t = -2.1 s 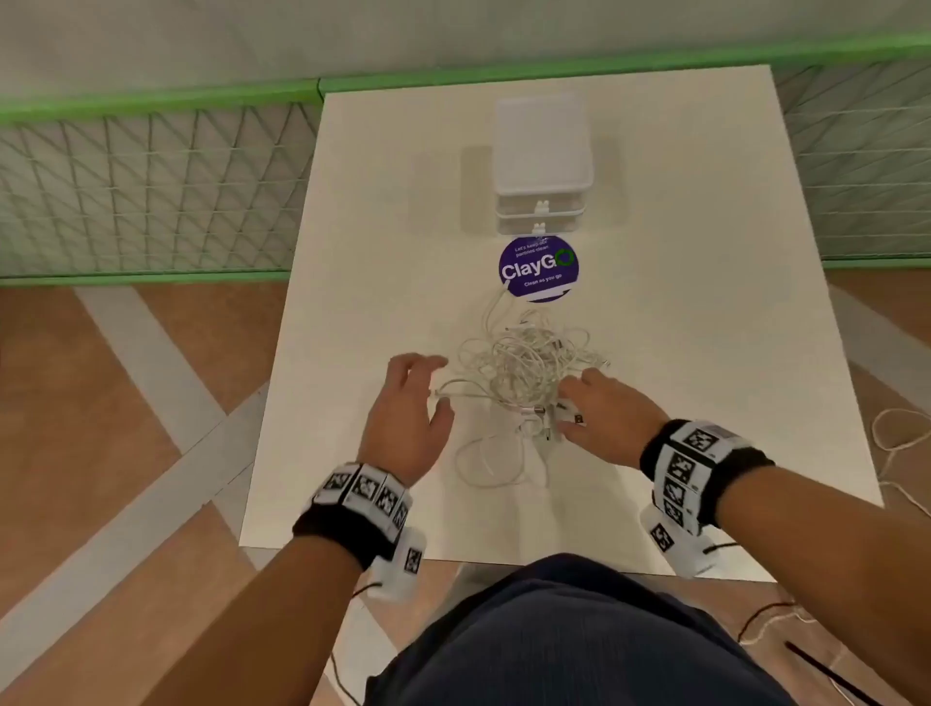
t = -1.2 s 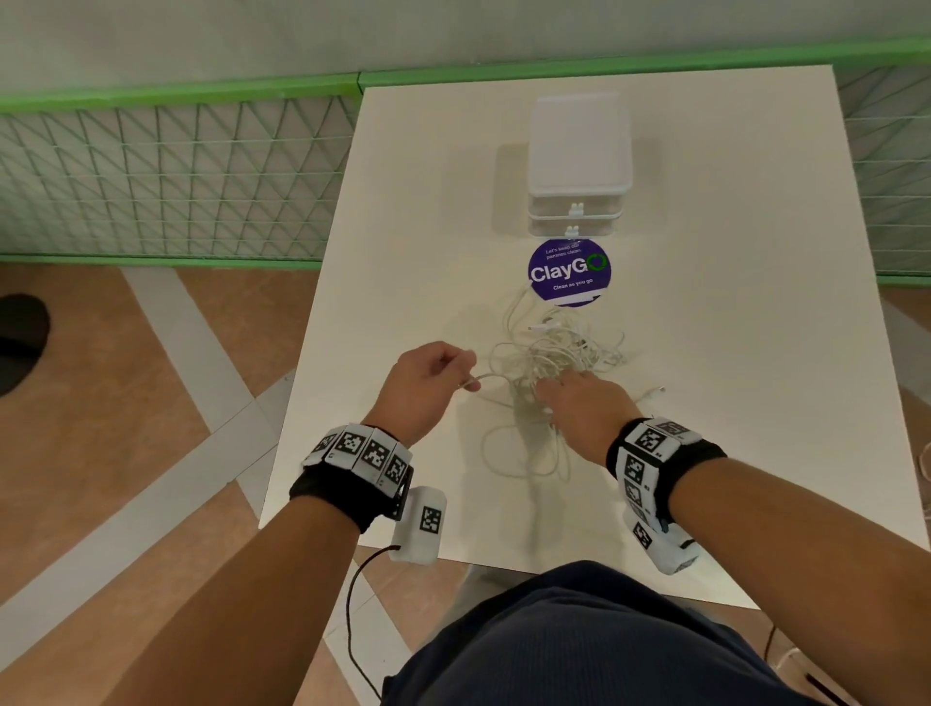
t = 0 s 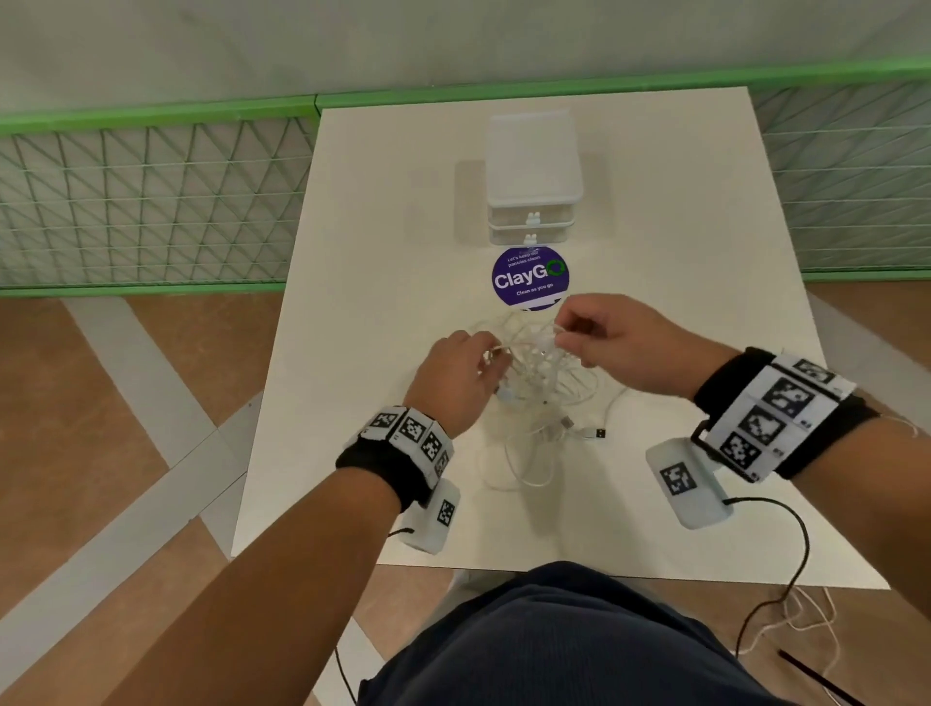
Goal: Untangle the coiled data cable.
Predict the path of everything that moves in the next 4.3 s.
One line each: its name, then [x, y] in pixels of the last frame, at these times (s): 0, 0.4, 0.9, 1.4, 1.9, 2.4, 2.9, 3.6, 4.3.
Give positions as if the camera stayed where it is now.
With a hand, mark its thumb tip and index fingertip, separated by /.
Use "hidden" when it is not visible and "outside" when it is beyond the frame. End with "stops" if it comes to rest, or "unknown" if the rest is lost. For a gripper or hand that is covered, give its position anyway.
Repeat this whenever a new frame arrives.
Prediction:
left hand: [506, 362]/[500, 357] [514, 310]/[511, 337] [509, 348]/[470, 373] [488, 337]/[440, 369] [474, 272]/[459, 326] [498, 298]/[480, 282] [479, 313]/[496, 327] [454, 368]/[453, 357] [364, 408]/[387, 400]
right hand: [554, 343]/[565, 351] [548, 310]/[546, 257] [547, 276]/[571, 297] [594, 238]/[634, 256] [508, 362]/[502, 335] [523, 290]/[525, 300] [493, 321]/[504, 328] [535, 319]/[549, 342] [680, 259]/[703, 281]

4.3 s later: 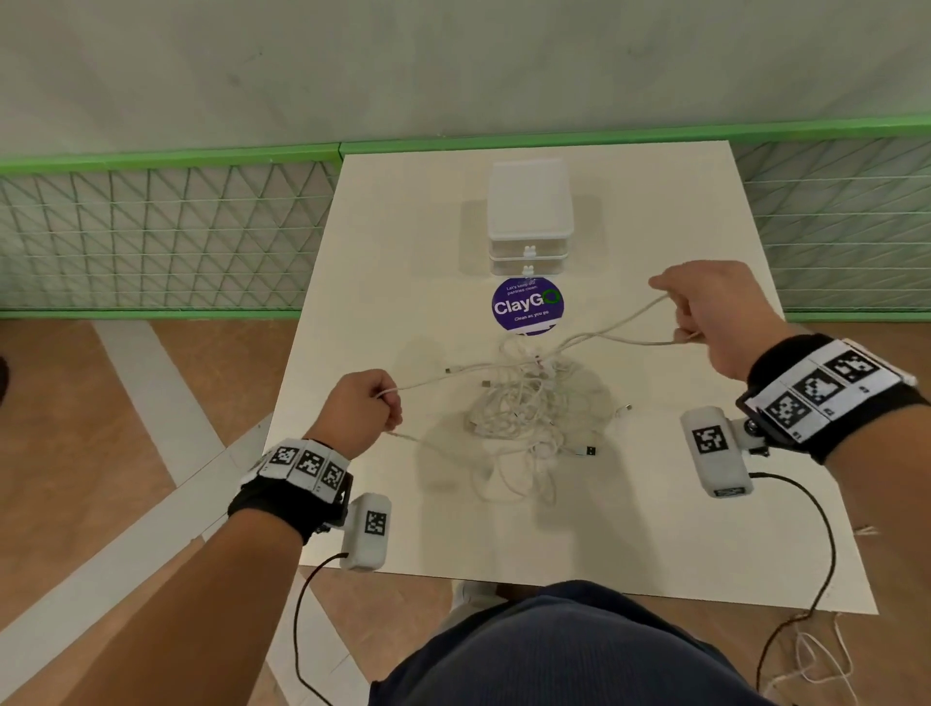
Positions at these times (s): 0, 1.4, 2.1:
bunch of white data cables: [524, 390] [536, 389] [531, 366]
left hand: [367, 416]/[389, 408] [474, 433]/[479, 426] [479, 368]/[468, 381]
right hand: [654, 285]/[674, 304] [664, 216]/[670, 252] [576, 272]/[563, 298]

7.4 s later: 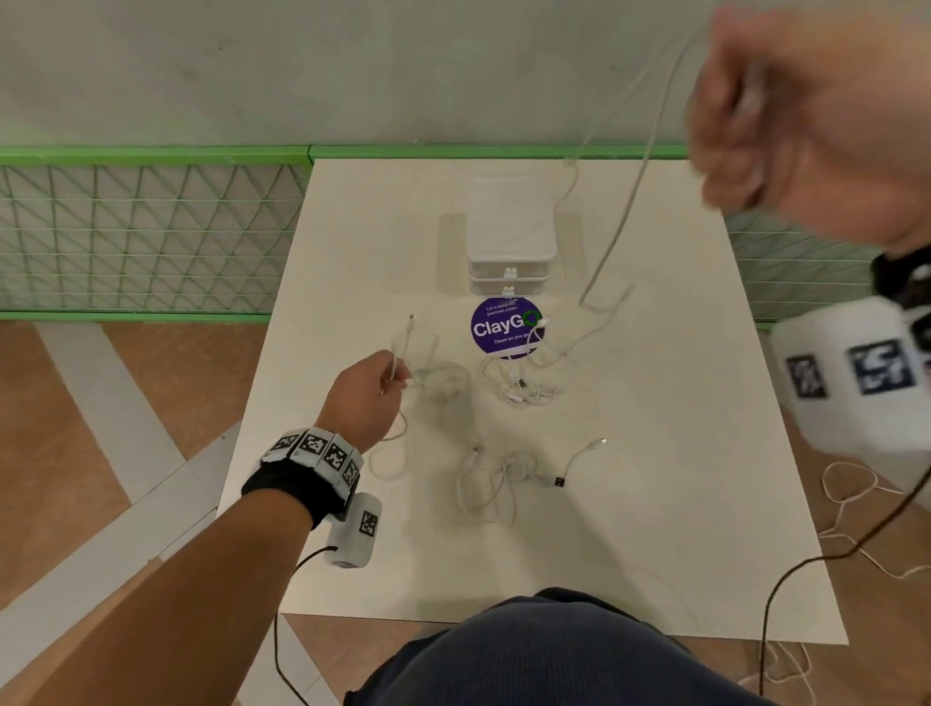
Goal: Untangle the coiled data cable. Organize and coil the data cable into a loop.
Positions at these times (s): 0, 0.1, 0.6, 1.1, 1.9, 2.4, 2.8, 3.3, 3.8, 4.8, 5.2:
bunch of white data cables: hidden hidden [587, 363] [626, 349] [598, 349] [563, 372] [550, 372] [541, 375] [617, 328] [543, 365] [543, 373]
white USB cable: [512, 477] [512, 477] [512, 477] [555, 472] [513, 444] [512, 445] [511, 399] hidden hidden hidden hidden

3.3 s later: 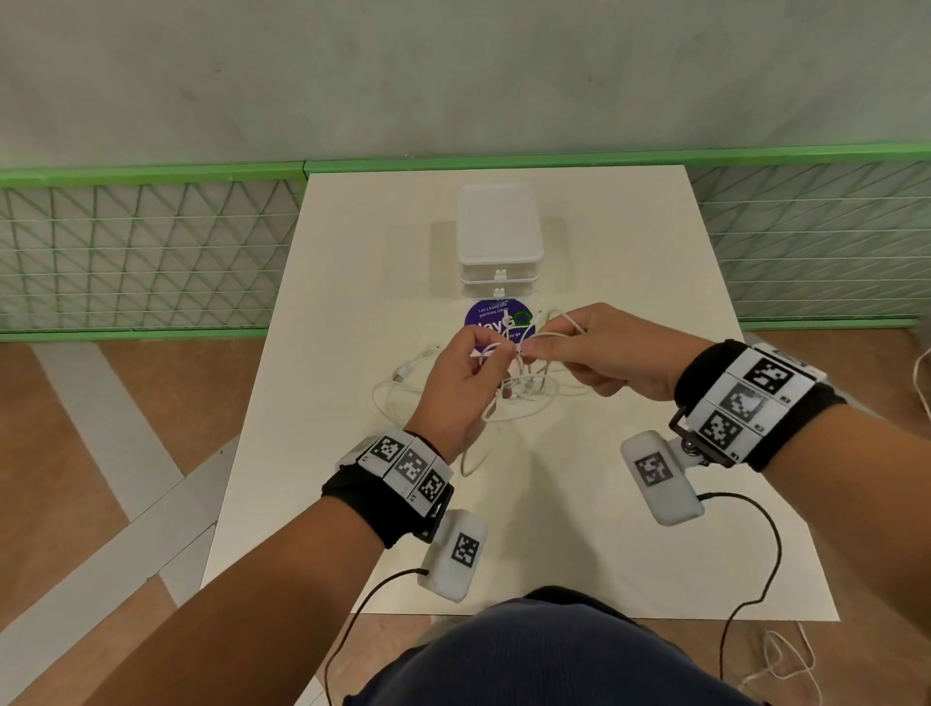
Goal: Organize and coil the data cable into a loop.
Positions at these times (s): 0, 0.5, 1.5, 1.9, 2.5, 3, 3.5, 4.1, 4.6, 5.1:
bunch of white data cables: [529, 364] [600, 318] [531, 354] [532, 363] [532, 362] [553, 352] [554, 338] [538, 344] [554, 326] [526, 310]
left hand: [506, 347]/[507, 351] [443, 398]/[403, 431] [507, 345]/[513, 356] [520, 367]/[508, 383] [521, 355]/[498, 370] [399, 301]/[400, 343] [454, 326]/[495, 394] [497, 363]/[485, 332] [483, 332]/[480, 359] [468, 286]/[474, 302]
right hand: [523, 349]/[544, 367] [629, 289]/[648, 295] [526, 350]/[551, 350] [533, 364]/[541, 363] [530, 344]/[571, 344] [592, 344]/[604, 346] [556, 316]/[564, 327] [539, 321]/[548, 331] [581, 272]/[584, 286] [514, 272]/[534, 304]

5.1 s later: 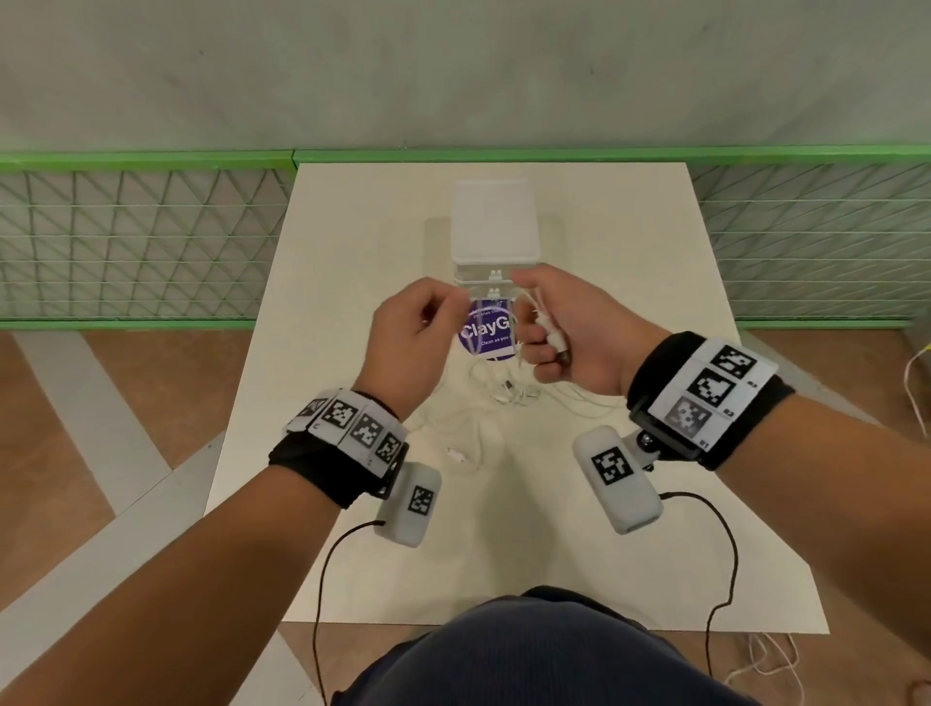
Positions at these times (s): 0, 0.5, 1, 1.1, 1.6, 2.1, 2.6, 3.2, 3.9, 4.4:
bunch of white data cables: [521, 320] [547, 374] [606, 229] [608, 232] [568, 265] [575, 357] [602, 289] [584, 309] [485, 357] [474, 367]
thin white data cable: [495, 396] [495, 396] [495, 396] [495, 396] [495, 396] [495, 396] [512, 389] [484, 398] [408, 453] [345, 491]
left hand: [461, 293]/[467, 310] [526, 349]/[529, 274] [458, 317]/[451, 330] [446, 310]/[440, 324] [386, 229]/[408, 238] [441, 378]/[439, 378] [494, 442]/[501, 439] [447, 403]/[438, 394] [452, 356]/[472, 343] [462, 357]/[458, 346]
right hand: [509, 279]/[529, 314] [481, 291]/[507, 347] [841, 94]/[841, 172] [845, 110]/[842, 188] [721, 306]/[707, 308] [662, 302]/[700, 350] [717, 190]/[716, 239] [687, 220]/[710, 277] [517, 285]/[537, 328] [485, 303]/[498, 352]

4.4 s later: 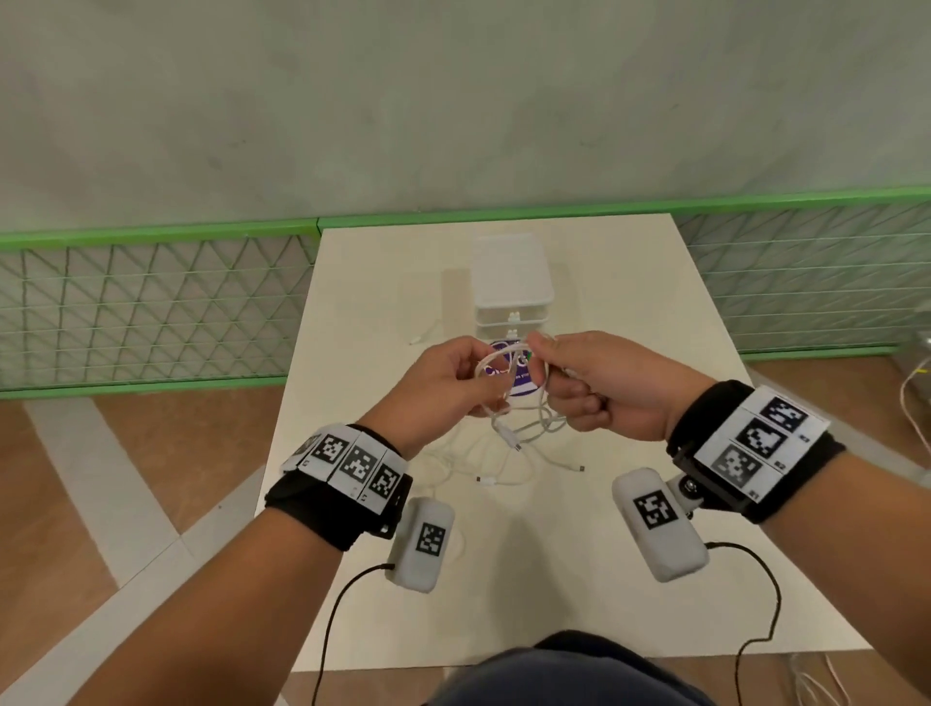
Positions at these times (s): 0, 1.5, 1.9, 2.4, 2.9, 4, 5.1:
bunch of white data cables: [521, 390] [537, 361] [572, 367] [572, 370] [571, 372] [585, 383] [586, 373]
left hand: [509, 383]/[504, 373] [505, 319]/[521, 348] [523, 359]/[520, 374] [523, 335]/[542, 348] [555, 336]/[542, 368] [531, 342]/[540, 365] [446, 318]/[445, 338]
right hand: [529, 332]/[543, 375] [528, 379]/[534, 371] [566, 329]/[601, 328] [549, 348]/[577, 340] [550, 381]/[554, 374] [553, 377]/[572, 386] [585, 368]/[588, 357]

